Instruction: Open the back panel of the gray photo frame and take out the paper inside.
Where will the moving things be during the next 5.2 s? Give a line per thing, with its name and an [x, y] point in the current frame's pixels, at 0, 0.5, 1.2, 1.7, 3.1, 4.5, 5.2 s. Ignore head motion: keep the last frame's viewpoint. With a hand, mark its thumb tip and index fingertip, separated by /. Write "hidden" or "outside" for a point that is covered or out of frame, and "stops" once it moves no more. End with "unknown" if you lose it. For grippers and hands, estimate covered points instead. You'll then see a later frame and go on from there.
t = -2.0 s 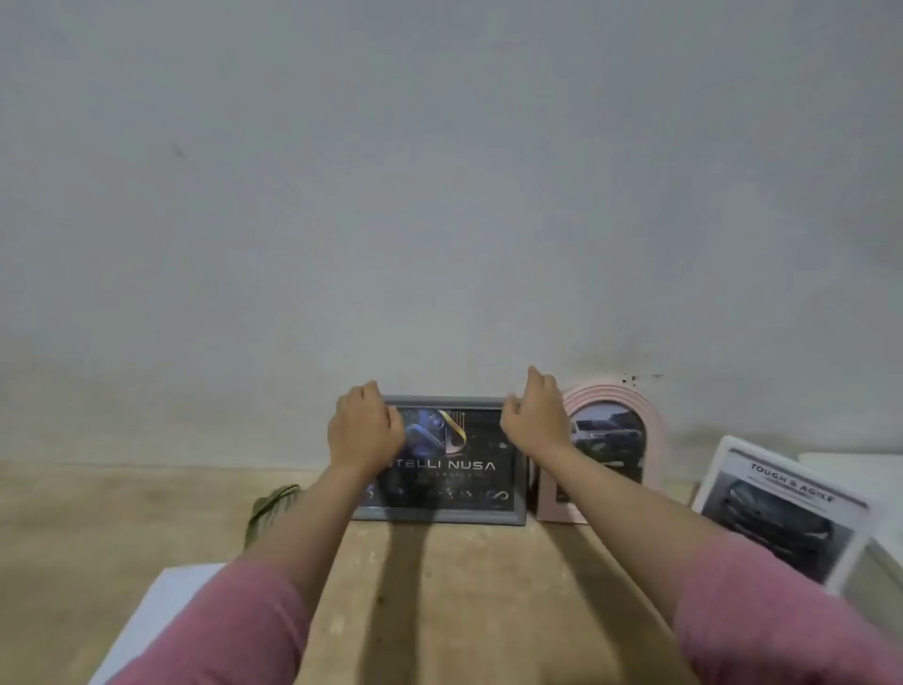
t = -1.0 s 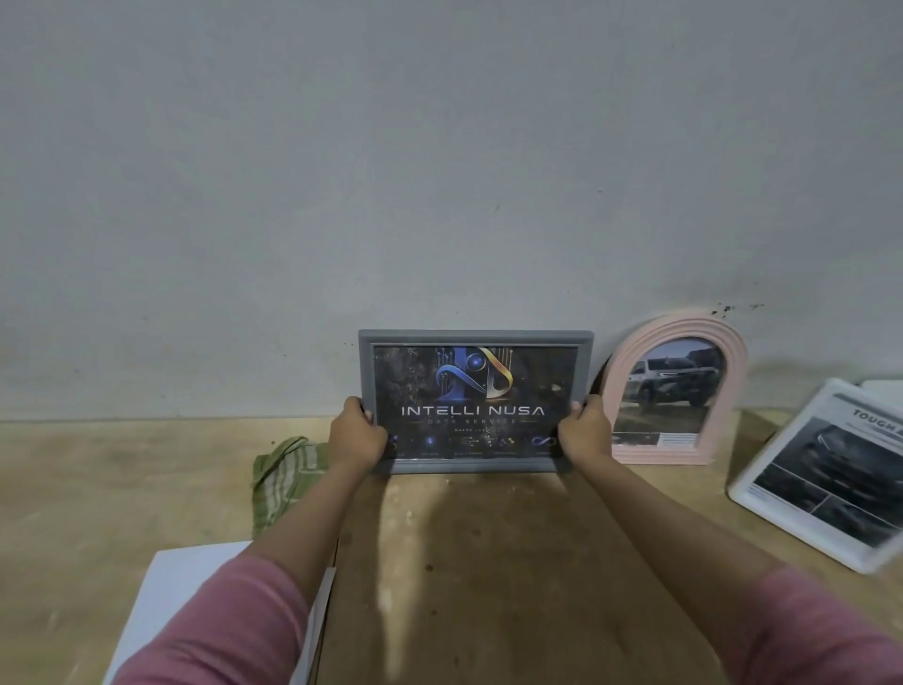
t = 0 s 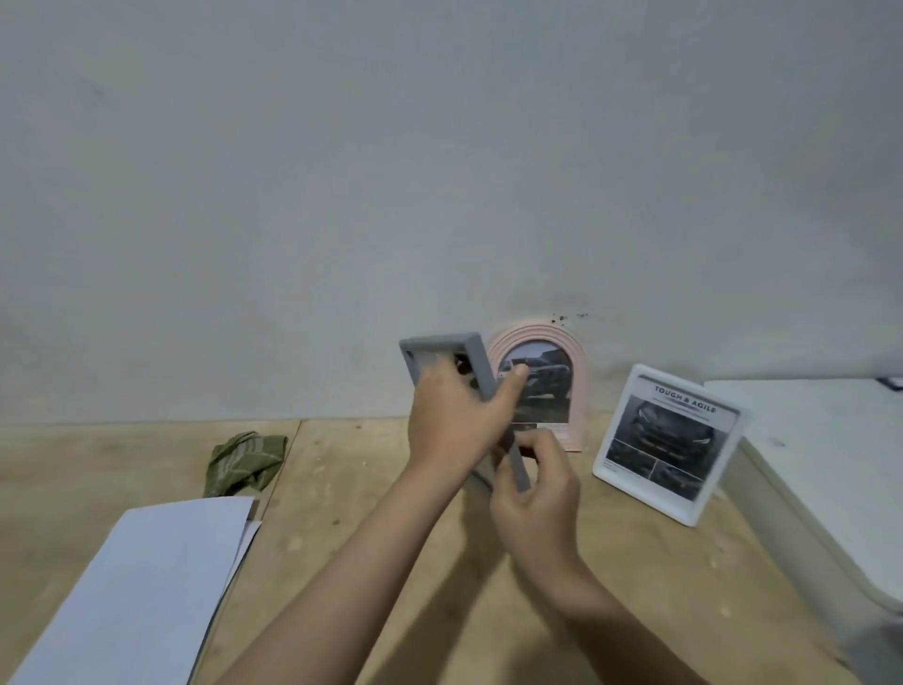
gray photo frame: [468, 403] [458, 466] [499, 504] [498, 576] [496, 575] [507, 580] [507, 580]
brown back panel: hidden [467, 462] [497, 503] [498, 576] [498, 577] [506, 586] [498, 578]
left hand: [524, 361]/[480, 369] [408, 374]/[411, 389] [381, 520]/[388, 526] [391, 603]/[399, 596] [446, 670]/[387, 583] [409, 624]/[397, 637] [400, 609]/[388, 617]
right hand: [505, 452]/[503, 455] [542, 443]/[544, 434] [606, 492]/[593, 506] [599, 579]/[589, 562] [384, 568]/[397, 540] [385, 557]/[394, 551] [599, 566]/[598, 543]

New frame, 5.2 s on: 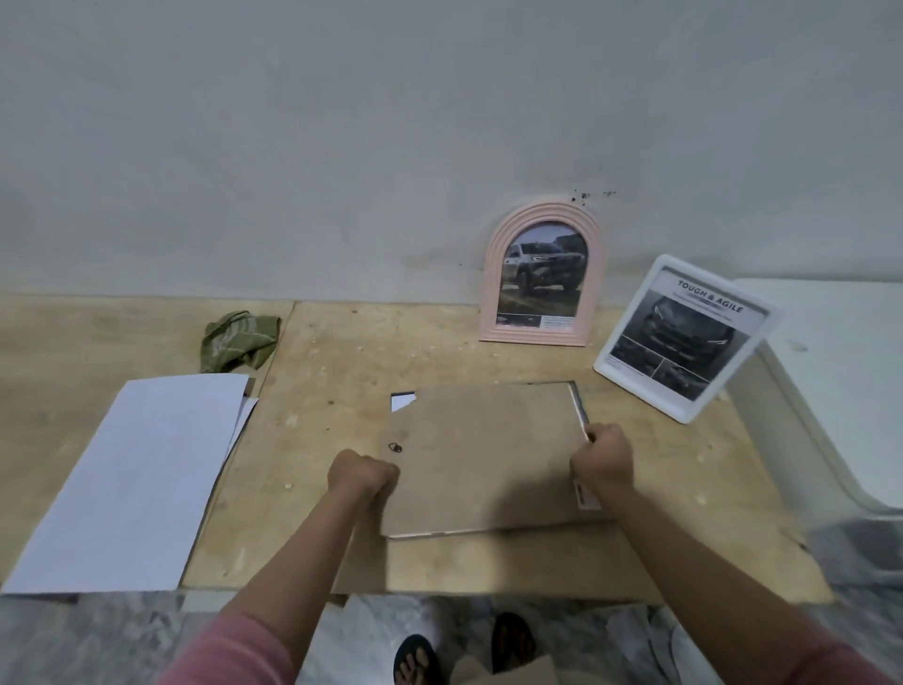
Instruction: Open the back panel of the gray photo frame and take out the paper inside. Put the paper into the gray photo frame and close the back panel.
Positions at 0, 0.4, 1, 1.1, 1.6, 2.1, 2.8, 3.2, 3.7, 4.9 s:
brown back panel: [485, 459] [477, 459] [476, 464] [476, 457] [478, 455] [443, 456] [562, 451] [665, 498] [670, 513] [661, 497]
white-backed paper sheet: hidden hidden hidden hidden hidden hidden [374, 447] [374, 447] [374, 447] [419, 452]
left hand: [390, 481]/[379, 486] [377, 488]/[367, 485] [370, 502]/[368, 499] [369, 501]/[369, 498] [373, 480]/[365, 479] [342, 466]/[333, 474] [456, 445]/[454, 452] [559, 489]/[555, 499] [575, 503]/[553, 503] [347, 443]/[322, 421]
right hand: [586, 454]/[588, 433] [573, 455]/[581, 450] [585, 439]/[580, 442] [577, 436]/[566, 439] [584, 434]/[580, 442] [546, 443]/[545, 448] [664, 456]/[687, 458] [756, 499]/[782, 496] [744, 523]/[764, 511] [469, 428]/[487, 402]

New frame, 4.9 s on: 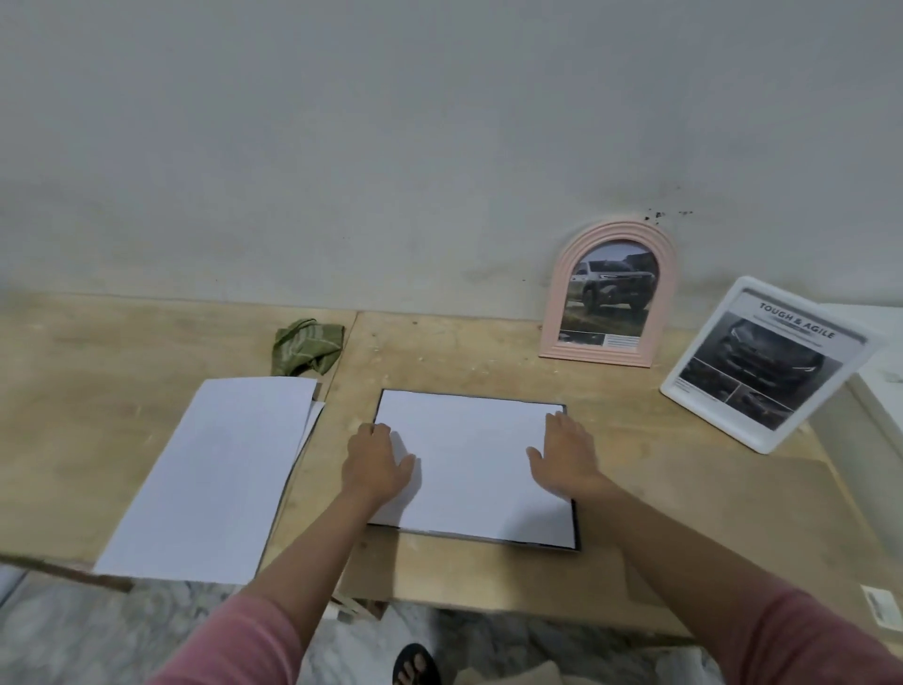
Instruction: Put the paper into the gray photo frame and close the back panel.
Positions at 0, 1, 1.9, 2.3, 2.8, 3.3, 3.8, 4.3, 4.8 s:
white-backed paper sheet: [473, 465] [472, 474] [440, 433] [280, 442] [127, 460] [133, 458] [127, 456] [102, 447] [102, 447]
left hand: [411, 450]/[386, 427] [415, 446]/[388, 411] [323, 414]/[328, 424] [129, 492]/[138, 495] outside [28, 499]/[2, 485] [36, 495]/[0, 487] [138, 522]/[117, 534] [196, 541]/[134, 579]
right hand: [530, 443]/[548, 418] [529, 475]/[540, 440] [514, 378]/[525, 383] [344, 371]/[342, 362] [160, 364]/[154, 364] [114, 397]/[136, 381] [127, 400]/[138, 374] [247, 404]/[264, 386] [273, 421]/[290, 388]

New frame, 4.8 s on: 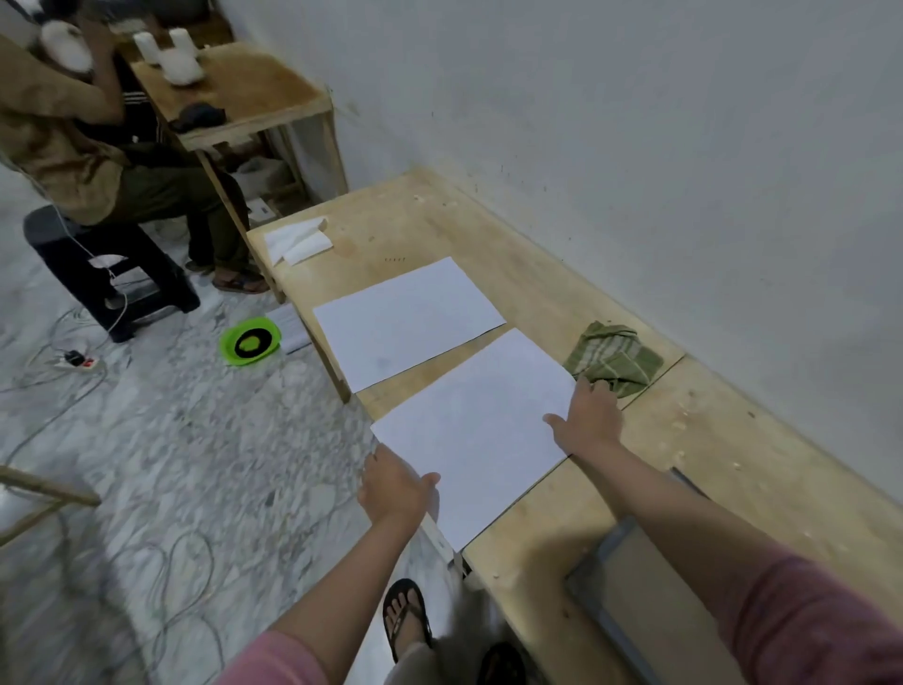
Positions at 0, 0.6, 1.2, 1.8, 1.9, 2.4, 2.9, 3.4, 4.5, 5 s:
white paper sheet: [483, 435] [521, 405] [719, 619] [716, 633] [714, 631] [704, 629] [717, 638] [719, 631] [679, 588] [679, 588]
left hand: [440, 472]/[388, 460] [431, 424]/[433, 444] [629, 535]/[640, 506] [626, 576]/[639, 576] [626, 575]/[640, 577] [720, 608]/[714, 532] [703, 644]/[706, 555] [686, 654]/[695, 569] outside outside
right hand: [547, 413]/[580, 393] [639, 402]/[634, 401] outside outside outside [805, 683]/[843, 665] outside/[823, 678] outside outside outside

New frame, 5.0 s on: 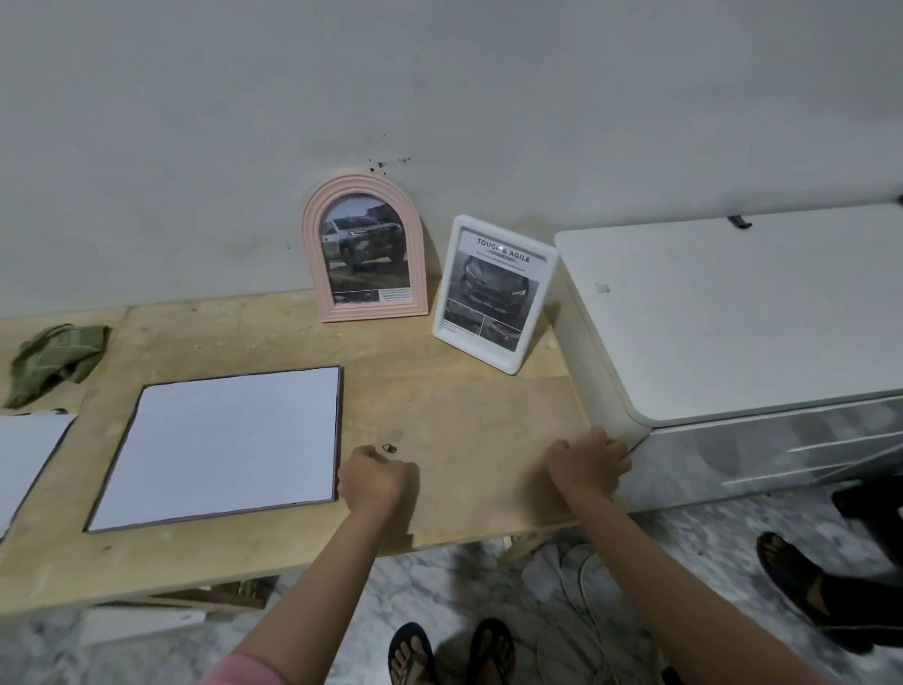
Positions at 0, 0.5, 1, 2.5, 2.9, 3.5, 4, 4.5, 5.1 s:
gray photo frame: [226, 445] [226, 445] [226, 445] [226, 445] [209, 444] [220, 438] [227, 434] [241, 429] [235, 426]
brown back panel: [487, 455] [375, 442] [235, 443] [234, 442] [225, 443] [233, 437] [239, 433] [248, 428] [252, 425]
left hand: [391, 466]/[379, 454] [254, 459]/[256, 445] [116, 462]/[120, 446] [137, 483]/[122, 473] [113, 517]/[108, 469] [144, 513]/[120, 474] [147, 506]/[114, 466] [147, 500]/[127, 479] [144, 494]/[124, 484]
right hand: [566, 450]/[589, 443] [447, 435]/[475, 422] [300, 435]/[330, 420] [314, 451]/[341, 424] [314, 504]/[330, 443] [314, 495]/[336, 441] [316, 484]/[340, 457] [238, 491]/[253, 440] [249, 507]/[276, 467]

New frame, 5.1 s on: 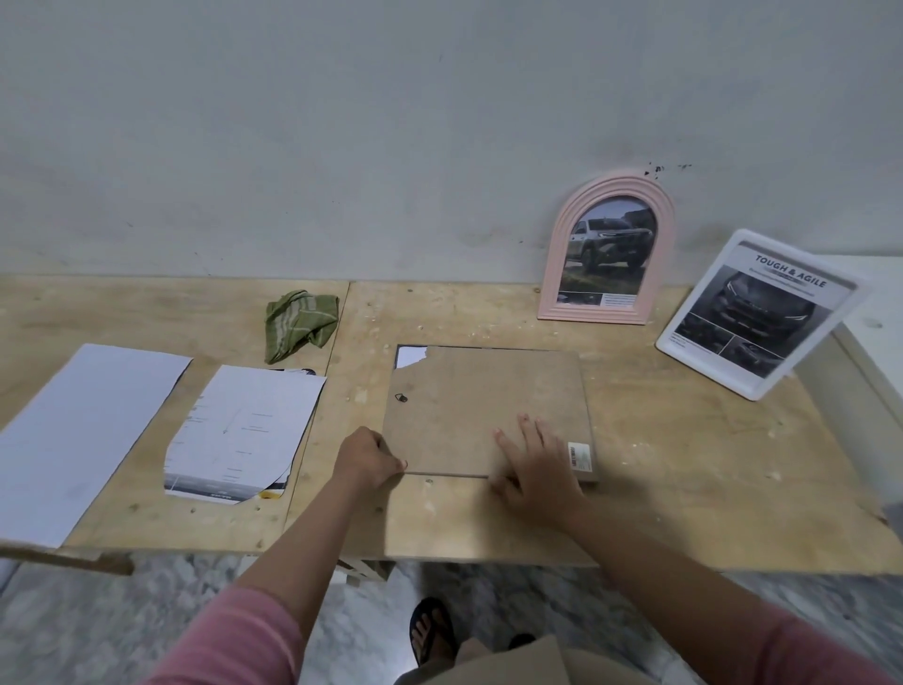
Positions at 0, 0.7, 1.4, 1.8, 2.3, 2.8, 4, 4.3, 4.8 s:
brown back panel: [488, 411] [485, 405] [484, 399] [493, 394] [485, 399] [490, 400] [506, 396] stops
left hand: [407, 462]/[382, 449] [408, 474]/[383, 443] [407, 459]/[390, 450] [445, 437]/[417, 408] [462, 437]/[434, 398] [454, 432]/[399, 407] [450, 453]/[390, 429] [445, 452]/[394, 430] [443, 460]/[400, 451]
right hand: [500, 492]/[509, 456] [549, 477]/[578, 411] [543, 459]/[576, 403] [541, 433]/[573, 392] [523, 433]/[535, 396] [473, 409]/[464, 386] [429, 409]/[400, 389] [430, 414]/[397, 391] [438, 418]/[395, 408]

